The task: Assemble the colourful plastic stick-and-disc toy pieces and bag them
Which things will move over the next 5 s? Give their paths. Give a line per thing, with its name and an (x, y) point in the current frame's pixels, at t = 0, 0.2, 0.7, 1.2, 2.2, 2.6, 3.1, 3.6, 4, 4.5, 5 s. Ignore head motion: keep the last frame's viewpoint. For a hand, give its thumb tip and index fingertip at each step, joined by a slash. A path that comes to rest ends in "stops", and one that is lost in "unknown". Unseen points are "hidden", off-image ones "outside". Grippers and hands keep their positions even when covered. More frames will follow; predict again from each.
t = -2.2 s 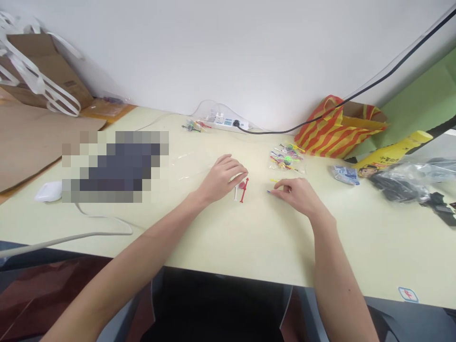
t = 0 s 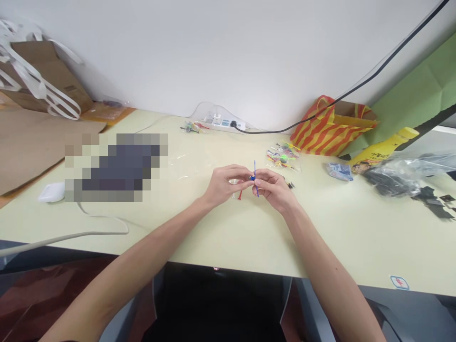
blue plastic stick: (255, 179) (256, 180) (255, 183) (257, 183) (259, 189) (262, 197) stops
yellow plastic stick: (273, 177) (273, 177) (273, 177) (273, 177) (273, 177) (273, 177) (276, 178) (273, 174) (257, 182) (258, 174) (263, 177)
yellow suction disc: hidden hidden hidden hidden hidden (279, 179) (278, 178) (269, 176) (254, 185) (254, 178) (255, 180)
left hand: (254, 184)/(254, 178) (253, 186)/(253, 180) (253, 188)/(253, 183) (251, 188)/(252, 183) (254, 190)/(257, 183) (252, 186)/(255, 180) (253, 184)/(258, 180) (257, 186)/(261, 173) (257, 191)/(262, 183) (256, 185)/(256, 177) (257, 186)/(256, 178)
right hand: (255, 182)/(254, 176) (257, 183)/(256, 179) (253, 182)/(251, 181) (253, 180)/(252, 183) (263, 179)/(262, 186) (282, 173)/(282, 174) (276, 179)/(276, 179) (266, 179)/(275, 178) (252, 190)/(260, 186) (262, 176)/(260, 184) (258, 181)/(253, 182)

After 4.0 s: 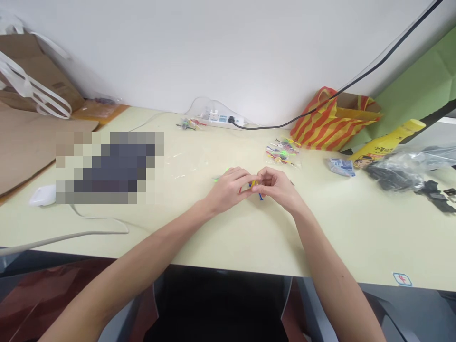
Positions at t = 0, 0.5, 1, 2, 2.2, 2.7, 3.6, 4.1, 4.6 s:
yellow plastic stick: (255, 183) (256, 173) (261, 176) (257, 186) (257, 185) (255, 182) (270, 190) (278, 191) (270, 195)
yellow suction disc: (253, 184) (252, 177) (254, 179) (253, 180) (253, 180) (252, 179) (264, 182) (266, 187) (267, 187)
left hand: (257, 190)/(261, 182) (255, 184)/(255, 176) (256, 185)/(255, 177) (255, 186)/(254, 179) (256, 186)/(256, 180) (256, 186)/(255, 182) (266, 187)/(265, 182) (265, 189)/(267, 187) (266, 190)/(272, 181)
right hand: (251, 189)/(259, 184) (261, 174)/(259, 182) (257, 180)/(252, 181) (257, 178)/(256, 181) (256, 179)/(257, 181) (254, 176)/(256, 180) (266, 181)/(269, 181) (270, 185)/(271, 185) (276, 177)/(275, 179)

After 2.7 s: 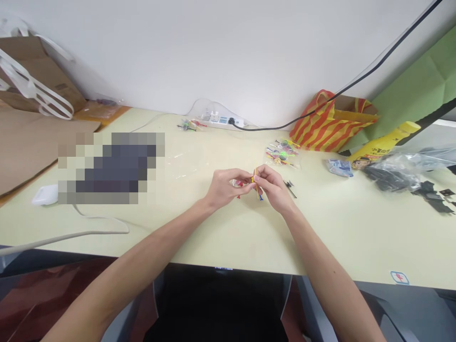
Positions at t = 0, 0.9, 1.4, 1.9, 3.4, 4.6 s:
yellow plastic stick: (255, 181) (270, 189) (277, 190) (270, 195) stops
yellow suction disc: (252, 179) (263, 182) (265, 187) (266, 186) hidden hidden
black plastic stick: (290, 189) hidden hidden hidden (264, 182) (265, 180)
black suction disc: (289, 184) hidden hidden hidden (261, 182) (261, 181)
left hand: (255, 186)/(255, 181) (265, 187)/(265, 182) (264, 189)/(266, 187) (266, 190)/(271, 181) (263, 189)/(265, 181) (261, 186)/(265, 179)
right hand: (253, 176)/(256, 180) (265, 181)/(268, 181) (270, 185)/(270, 185) (275, 177)/(274, 179) (267, 181)/(265, 180) (264, 182)/(264, 178)

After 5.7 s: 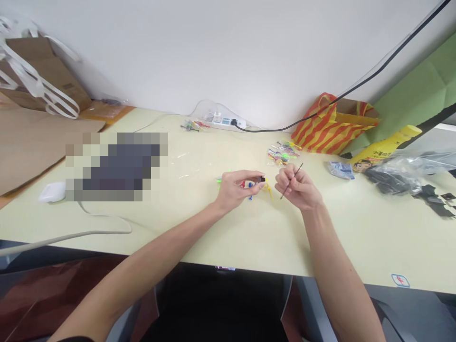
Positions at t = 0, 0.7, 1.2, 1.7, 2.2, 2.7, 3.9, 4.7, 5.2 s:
black plastic stick: (291, 181) (285, 190) stops
black suction disc: (262, 179) (279, 184) (278, 187) stops
green suction disc: (219, 181) (219, 181) (219, 181) (217, 180) (214, 167) (206, 160) (223, 167) (227, 173) (229, 172)
left hand: (264, 184)/(265, 177) (282, 190)/(280, 179) (220, 170)/(221, 172) (219, 184)/(221, 181) (213, 169)/(214, 166) (210, 163)/(210, 159) (228, 176)/(228, 169) (229, 178)/(228, 173) (229, 179)/(230, 170)
right hand: (289, 180)/(291, 180) (283, 185)/(290, 188) (240, 182)/(240, 181) (231, 185)/(231, 188) (220, 179)/(222, 182) (224, 177)/(220, 179) (232, 174)/(234, 173) (231, 178)/(229, 175) (229, 177)/(233, 176)

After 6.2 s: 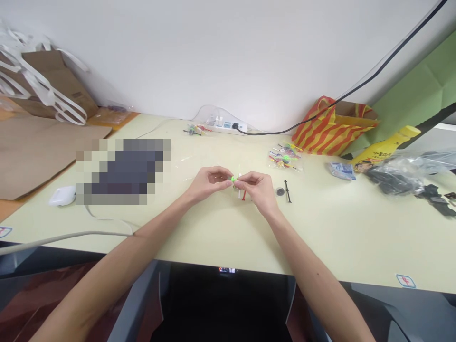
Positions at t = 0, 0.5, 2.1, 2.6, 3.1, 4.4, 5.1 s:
green plastic stick: (234, 181) (234, 187) (219, 187) stops
green suction disc: (233, 179) (234, 180) (220, 179) stops
white plastic stick: (239, 194) (239, 194) (239, 194) (239, 194) (239, 194) (239, 194) (235, 181)
left hand: (232, 185)/(232, 178) (233, 187)/(234, 178) (225, 185)/(229, 180) (222, 184)/(226, 179) (234, 185)/(239, 177) (234, 188)/(236, 184) (234, 182)/(237, 178)

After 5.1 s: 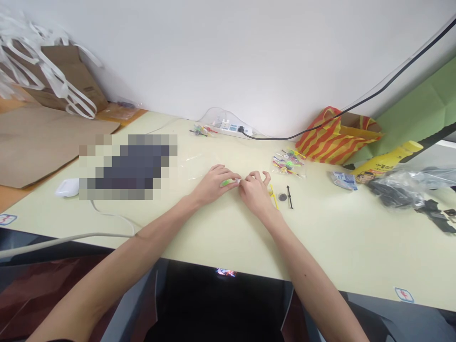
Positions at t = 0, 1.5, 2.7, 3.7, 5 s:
white plastic stick: (240, 183) (250, 179) (248, 184) (248, 185) hidden
white suction disc: (237, 181) (246, 178) (244, 180) (245, 183) hidden
left hand: (238, 184)/(241, 181) (245, 183)/(246, 177) (244, 185)/(245, 180) (246, 189)/(246, 182) (247, 189)/(249, 178)
right hand: (244, 186)/(238, 188) (250, 179)/(255, 178) (247, 182)/(252, 183) (247, 185)/(250, 189) (245, 189)/(240, 186)

